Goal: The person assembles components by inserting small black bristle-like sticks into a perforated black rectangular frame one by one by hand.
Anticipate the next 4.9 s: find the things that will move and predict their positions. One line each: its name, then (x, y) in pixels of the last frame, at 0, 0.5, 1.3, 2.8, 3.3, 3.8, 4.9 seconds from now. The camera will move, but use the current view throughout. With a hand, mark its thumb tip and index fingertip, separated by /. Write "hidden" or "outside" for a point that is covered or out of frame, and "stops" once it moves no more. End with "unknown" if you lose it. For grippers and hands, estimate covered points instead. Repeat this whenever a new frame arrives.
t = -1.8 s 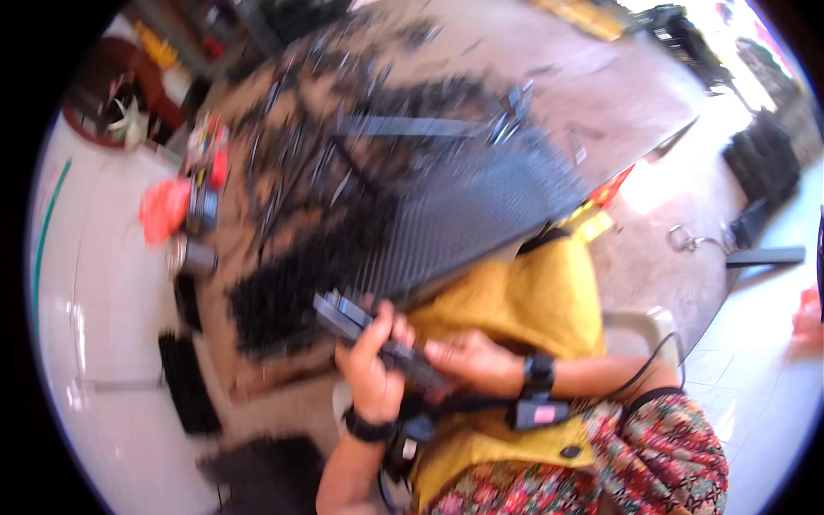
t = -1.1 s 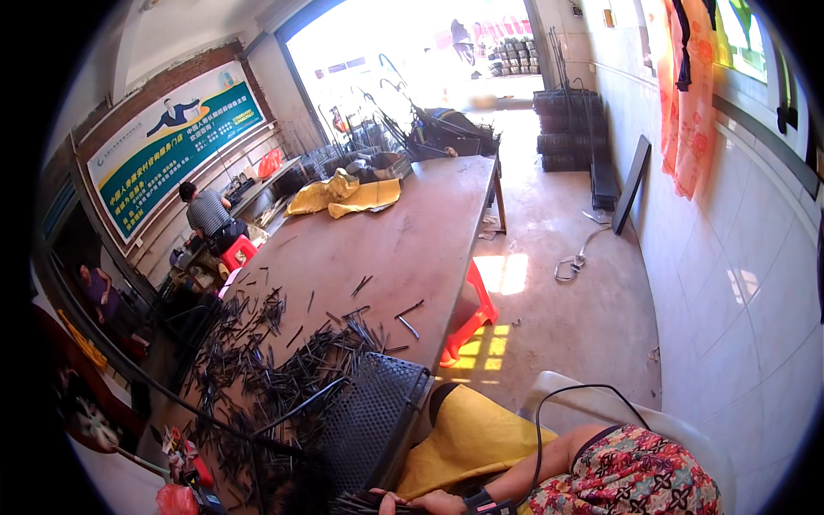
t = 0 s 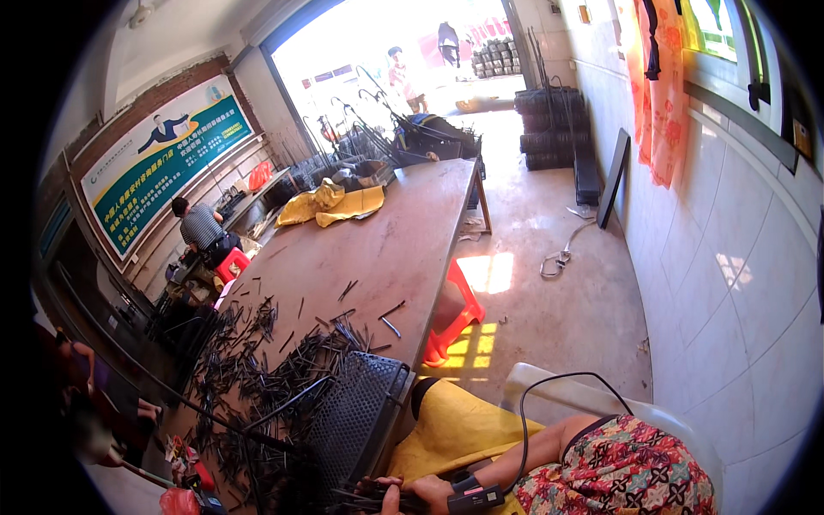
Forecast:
bundle of black sticks: (371, 496) (365, 493) (379, 499) (385, 500) (384, 501) (388, 499) (384, 509)
left hand: (390, 487)/(382, 483) (384, 484)/(382, 486) (401, 488)/(390, 482) (397, 497)/(393, 486) (404, 504)/(402, 496) (409, 501)/(393, 484) (392, 500)/(384, 492)
right hand: (411, 508)/(406, 506) (400, 511)/(390, 501) outside/(401, 496) (396, 479)/(389, 476) (406, 492)/(397, 486) (405, 493)/(398, 484) (433, 505)/(412, 505)

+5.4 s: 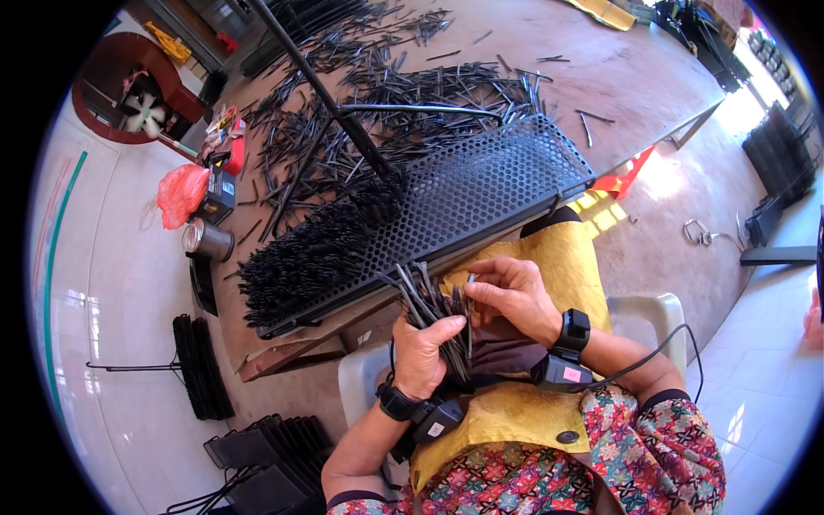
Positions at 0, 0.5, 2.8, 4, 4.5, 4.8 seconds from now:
bundle of black sticks: (431, 315) (404, 324) (385, 320) (412, 323) stops
thin black stick: (469, 313) (402, 211) hidden hidden hidden hidden
left hand: (461, 320)/(456, 299) (430, 320)/(420, 309) (410, 315)/(401, 307) (442, 331)/(428, 317) (447, 337)/(435, 318) (441, 333)/(432, 315)
right hand: (470, 288)/(470, 277) (418, 202)/(411, 186) (400, 219)/(400, 209) (362, 216)/(353, 208) (378, 276)/(372, 260) (390, 221)/(388, 212)

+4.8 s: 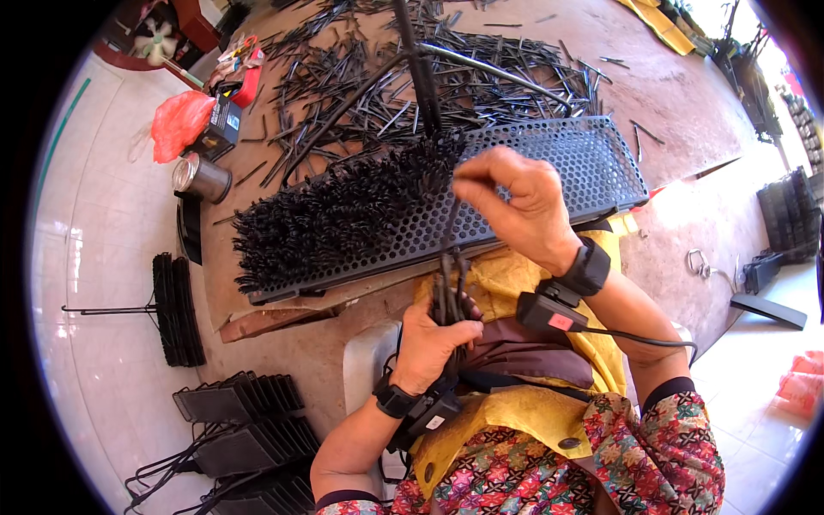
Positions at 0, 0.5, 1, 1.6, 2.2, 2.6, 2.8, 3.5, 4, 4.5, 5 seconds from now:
bundle of black sticks: (448, 306) (427, 310) (422, 311) (423, 313) (423, 313) (424, 314) (424, 316) (428, 316) (423, 311) (425, 314) (419, 317)
thin black stick: hidden hidden (462, 291) (425, 187) hidden hidden hidden hidden hidden hidden hidden
thin black stick: hidden hidden hidden hidden (436, 290) (414, 200) hidden hidden hidden hidden hidden
thin black stick: hidden hidden hidden hidden hidden hidden hidden (449, 271) (477, 244) (462, 274) (459, 278)
left hand: (477, 324)/(468, 303) (460, 313)/(449, 297) (450, 305)/(441, 291) (451, 310)/(442, 292) (455, 310)/(446, 294) (456, 312)/(446, 298) (456, 312)/(446, 297) (458, 307)/(452, 292) (454, 308)/(447, 292) (456, 305)/(448, 296) (450, 308)/(441, 298)
right hand: (459, 197)/(459, 186) (435, 222)/(418, 196) (469, 272)/(467, 265) (450, 207)/(432, 181) (444, 280)/(441, 262) (431, 204)/(423, 188) (415, 234)/(401, 207) (453, 256)/(451, 241) (489, 210)/(482, 196) (473, 254)/(465, 232) (481, 259)/(476, 244)

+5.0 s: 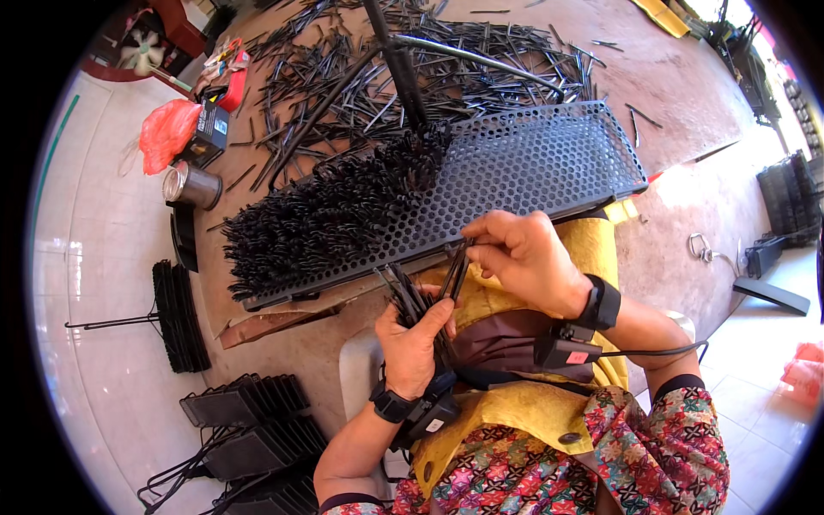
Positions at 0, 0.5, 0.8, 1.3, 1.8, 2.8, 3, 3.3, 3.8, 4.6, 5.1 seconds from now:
bundle of black sticks: (417, 312) (406, 313) (401, 325) (396, 328) (394, 326) (402, 326) (404, 326) (407, 325) (417, 330) stops
thin black stick: (455, 272) (485, 195) (446, 172) hidden hidden hidden hidden hidden hidden hidden hidden
thin black stick: hidden (449, 268) (445, 273) (433, 281) (441, 185) hidden hidden hidden hidden hidden hidden
thin black stick: hidden (438, 261) (432, 272) (422, 280) (417, 276) (427, 280) (430, 270) (407, 199) hidden hidden hidden
thin black stick: hidden hidden hidden hidden hidden hidden hidden hidden hidden (437, 289) (427, 183)
left hand: (447, 302)/(437, 292) (434, 300)/(426, 290) (429, 313)/(419, 303) (424, 315)/(412, 305) (419, 311)/(410, 302) (428, 314)/(416, 304) (430, 314)/(423, 304) (434, 313)/(429, 304) (445, 324)/(441, 312) (455, 318)/(454, 309) (439, 312)/(441, 293)
right hand: (475, 251)/(470, 236) (506, 180)/(509, 164) (462, 176)/(453, 156) (442, 238)/(442, 219) (463, 169)/(462, 156) (444, 238)/(436, 204) (445, 227)/(446, 213) (427, 211)/(413, 186) (415, 239)/(396, 207) (447, 270)/(441, 253) (440, 184)/(437, 166)

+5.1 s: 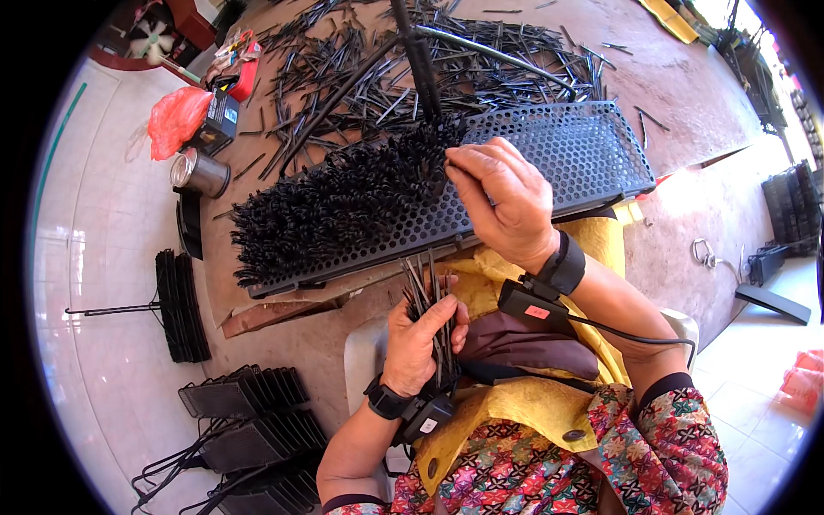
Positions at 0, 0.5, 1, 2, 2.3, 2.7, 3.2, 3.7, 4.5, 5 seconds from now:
bundle of black sticks: (431, 315) (432, 319) (432, 315) (426, 316) (427, 315) (438, 316) (461, 334) (476, 333) (466, 318) (454, 337)
thin black stick: hidden hidden (449, 294) (398, 203) hidden hidden hidden hidden hidden hidden
thin black stick: hidden hidden hidden hidden hidden hidden (484, 311) (508, 304) (500, 332) (490, 318)
left hand: (449, 299)/(452, 282) (449, 301)/(456, 287) (461, 312)/(458, 296) (452, 305)/(450, 290) (454, 308)/(451, 291) (472, 316)/(465, 300) (492, 344)/(489, 310) (503, 344)/(499, 317) (486, 302)/(485, 282) (482, 325)/(480, 310)
right hand: (458, 172)/(456, 154) (438, 214)/(418, 186) (452, 275)/(449, 267) (419, 207)/(409, 195) (419, 231)/(403, 213) (422, 272)/(418, 244) (490, 286)/(493, 285) (528, 277)/(525, 273) (504, 339)/(517, 312) (494, 284)/(494, 276)

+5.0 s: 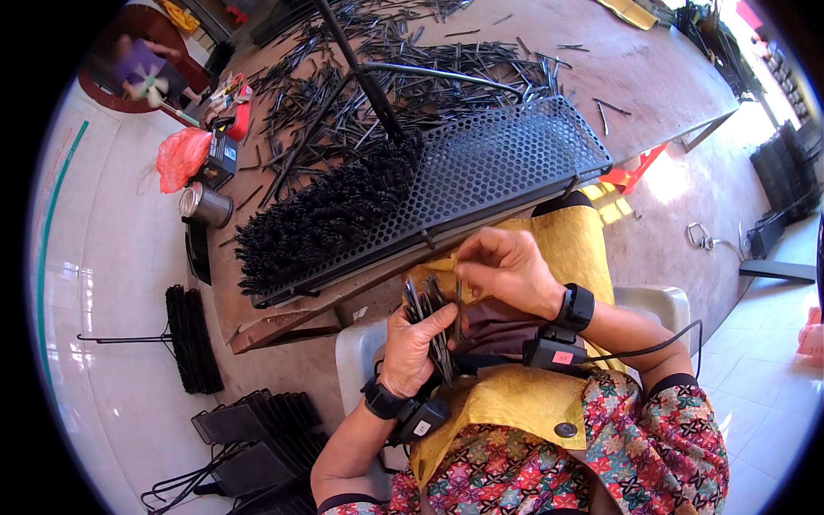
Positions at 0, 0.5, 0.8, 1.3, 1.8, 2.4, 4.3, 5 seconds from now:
bundle of black sticks: (430, 322) (452, 350) (452, 351) (413, 319) (409, 319) (395, 314) (411, 315) (449, 338)
thin black stick: (460, 300) (416, 170) hidden hidden hidden hidden hidden hidden
thin black stick: hidden hidden hidden (424, 286) (422, 287) (409, 186) hidden hidden
thin black stick: hidden hidden hidden hidden hidden hidden (433, 293) (384, 200)
left hand: (454, 308)/(452, 297) (471, 347)/(473, 329) (472, 346)/(474, 336) (434, 301)/(425, 288) (429, 302)/(421, 287) (403, 293)/(396, 285) (424, 298)/(414, 286) (468, 334)/(465, 320)
right hand: (459, 269)/(459, 262) (424, 170)/(425, 162) (413, 189)/(401, 176) (418, 255)/(418, 240) (429, 286)/(419, 267) (412, 196)/(415, 174) (425, 266)/(428, 264) (394, 203)/(388, 192)

